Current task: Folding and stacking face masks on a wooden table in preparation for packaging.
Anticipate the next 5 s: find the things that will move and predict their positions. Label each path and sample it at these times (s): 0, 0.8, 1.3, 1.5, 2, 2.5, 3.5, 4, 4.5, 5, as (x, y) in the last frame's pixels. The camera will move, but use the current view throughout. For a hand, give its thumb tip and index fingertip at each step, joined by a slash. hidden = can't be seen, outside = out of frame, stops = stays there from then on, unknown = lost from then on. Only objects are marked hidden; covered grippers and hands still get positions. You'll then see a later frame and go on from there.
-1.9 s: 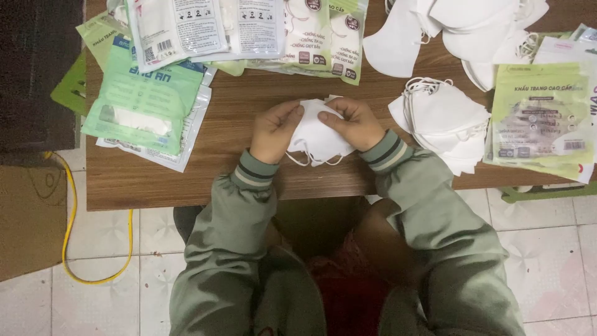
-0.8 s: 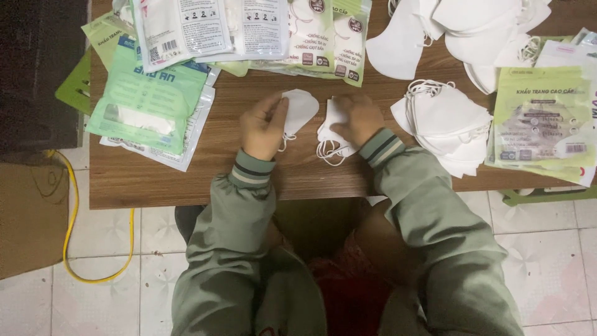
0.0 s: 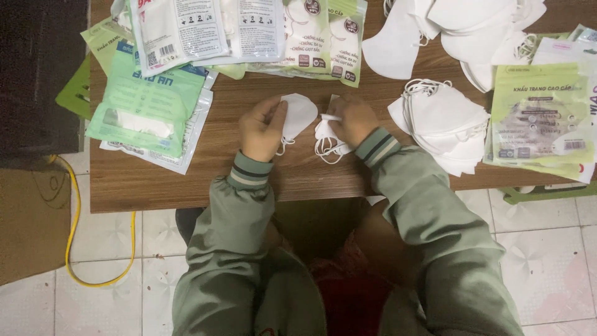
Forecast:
stack of white face masks: (295, 116) (301, 123) (307, 127) (307, 126) (284, 112) (293, 118) (296, 120) (296, 120) (289, 114) (284, 114)
white face mask: (330, 126) (326, 137) (324, 146) (323, 148) hidden hidden hidden hidden hidden hidden
white face mask: hidden hidden hidden hidden (344, 112) (338, 125) (341, 133) (340, 132) (336, 129) (328, 133)
left hand: (281, 104)/(282, 98) (300, 111)/(302, 106) (309, 117)/(309, 110) (311, 118)/(310, 110) (258, 98)/(258, 89) (271, 101)/(273, 93) (280, 104)/(281, 97) (278, 104)/(278, 97) (266, 99)/(267, 92) (259, 94)/(259, 86)
right hand: (330, 121)/(330, 114) (317, 122)/(318, 118) (314, 121)/(318, 120) (314, 120)/(318, 120) (317, 137)/(315, 131) (334, 127)/(337, 96) (332, 120)/(336, 91) (333, 114)/(343, 80) (338, 104)/(335, 98) (333, 110)/(332, 106)

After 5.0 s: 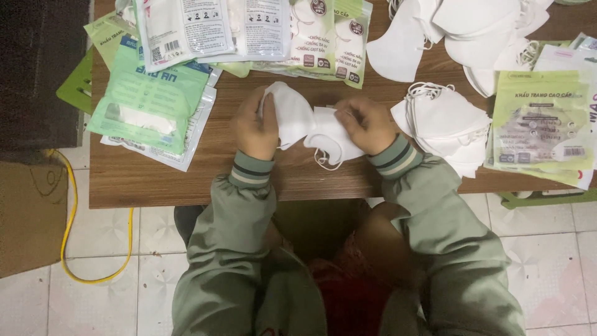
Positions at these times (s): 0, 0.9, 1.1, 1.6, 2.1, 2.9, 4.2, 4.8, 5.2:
stack of white face masks: (290, 114) (303, 109) (305, 114) (312, 128) (320, 134) (285, 113) (293, 107) (286, 107) (282, 105)
white face mask: (334, 134) (327, 150) (324, 142) hidden hidden hidden hidden hidden hidden
small bunch of white face masks: hidden hidden hidden hidden (462, 121) (462, 121) (452, 116) (435, 108) (369, 129)
left hand: (266, 93)/(266, 86) (292, 107)/(290, 100) (297, 108)/(298, 104) (301, 111)/(303, 104) (309, 121)/(316, 114) (278, 100)/(281, 96) (281, 98)/(283, 102) (274, 97)/(275, 107) (269, 96)/(270, 100)
right hand: (339, 111)/(337, 108) (331, 120)/(328, 117) (331, 115)/(328, 111) (314, 125)/(330, 89) (335, 107)/(329, 110) (340, 115)/(343, 108) (451, 106)/(501, 99) (464, 110)/(467, 100) (370, 114)/(368, 94)

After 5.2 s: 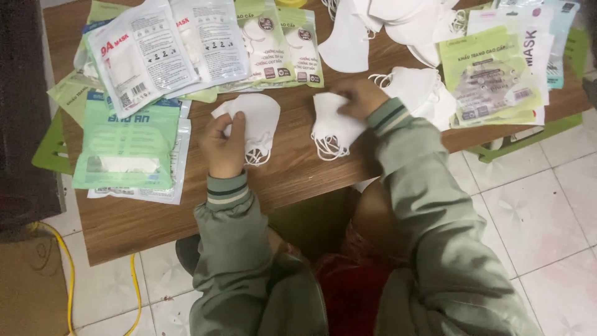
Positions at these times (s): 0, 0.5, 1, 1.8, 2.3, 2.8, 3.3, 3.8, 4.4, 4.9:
stack of white face masks: (254, 121) (261, 126) (268, 126) (267, 126) (270, 124) (276, 126) (277, 129) (279, 128) (266, 127) (278, 130)
small bunch of white face masks: (336, 121) (332, 122) (333, 119) (343, 129) (343, 129) (343, 129) (331, 119) (329, 119) (328, 112) (317, 129)
white face mask: hidden hidden hidden (324, 116) (309, 131) (304, 138) hidden hidden hidden hidden
left hand: (239, 116)/(241, 119) (249, 118)/(253, 121) (255, 119)/(259, 122) (257, 118)/(260, 120) (267, 118)/(269, 120) (279, 120)/(281, 121) (265, 117)/(265, 118) (263, 116)/(267, 116) (255, 117)/(255, 117) (276, 120)/(280, 123)
right hand: (336, 110)/(329, 92) (326, 111)/(327, 105) (332, 109)/(327, 99) (329, 98)/(325, 91) (307, 116)/(308, 115) (300, 119)/(300, 118) (316, 112)/(316, 95) (328, 116)/(322, 92) (325, 99)/(322, 92) (307, 117)/(304, 112)

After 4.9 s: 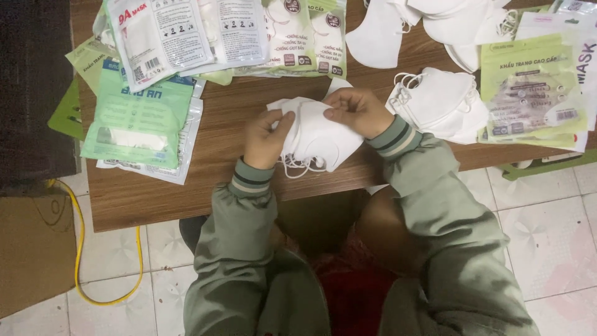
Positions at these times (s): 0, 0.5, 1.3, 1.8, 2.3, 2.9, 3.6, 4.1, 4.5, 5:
stack of white face masks: (291, 123) (293, 127) (302, 136) (302, 138) (301, 133) (281, 118) (286, 124) (283, 126) (293, 127) (293, 128)
white face mask: (340, 88) (340, 88) (340, 88) (340, 88) (340, 88) (338, 110) (338, 109) (316, 126) hidden hidden
left hand: (290, 113)/(294, 116) (297, 117)/(301, 120) (292, 115)/(297, 118) (295, 114)/(299, 118) (289, 112)/(292, 116) (271, 108)/(271, 108) (265, 113)/(276, 107) (289, 109)/(283, 105) (279, 111)/(281, 112) (278, 111)/(282, 112)
right hand: (323, 113)/(321, 107) (319, 116)/(318, 110) (319, 110)/(319, 107) (311, 118)/(313, 112) (317, 111)/(320, 109) (340, 89)/(341, 81) (346, 101)/(348, 94) (319, 116)/(319, 117) (364, 88)/(366, 79) (451, 90)/(466, 66)

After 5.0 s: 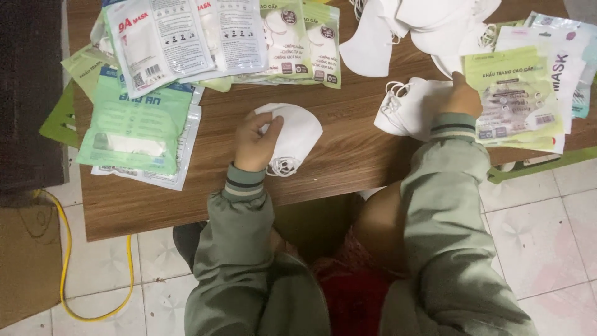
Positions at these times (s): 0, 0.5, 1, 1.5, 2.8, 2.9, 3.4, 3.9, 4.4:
stack of white face masks: (293, 133) (287, 130) (291, 135) (306, 142) (302, 130) (301, 130) (304, 134) (305, 135) (306, 129)
white face mask: (424, 105) (406, 95) (322, 152) hidden hidden hidden hidden hidden hidden
left hand: (278, 116)/(281, 118) (274, 114)/(274, 115) (291, 122)/(288, 121) (297, 123)/(295, 124) (289, 92)/(282, 97) (289, 94)/(281, 100) (295, 102)/(291, 102) (327, 150)/(308, 113) (307, 136)/(306, 122)
right hand: (439, 98)/(452, 75) (409, 73)/(412, 63) (318, 121)/(316, 111) (310, 116)/(307, 106) (302, 136)/(299, 120) (301, 137)/(299, 116) (302, 138)/(299, 119) (300, 138)/(300, 124) (306, 138)/(302, 120)

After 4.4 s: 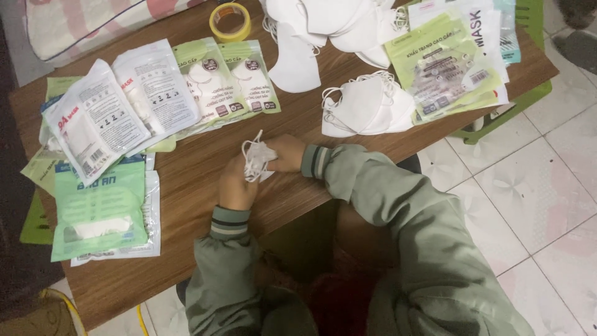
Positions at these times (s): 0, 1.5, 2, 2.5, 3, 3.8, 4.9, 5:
stack of white face masks: (257, 159) (246, 179) (247, 180) stops
left hand: (258, 166)/(254, 153) (215, 150)/(231, 152) stops
right hand: (261, 167)/(254, 151) (255, 165)/(242, 155) (260, 161)/(250, 155) (258, 162)/(249, 156) (260, 163)/(246, 151) (252, 160)/(239, 153) (252, 161)/(240, 140) (251, 166)/(239, 140)

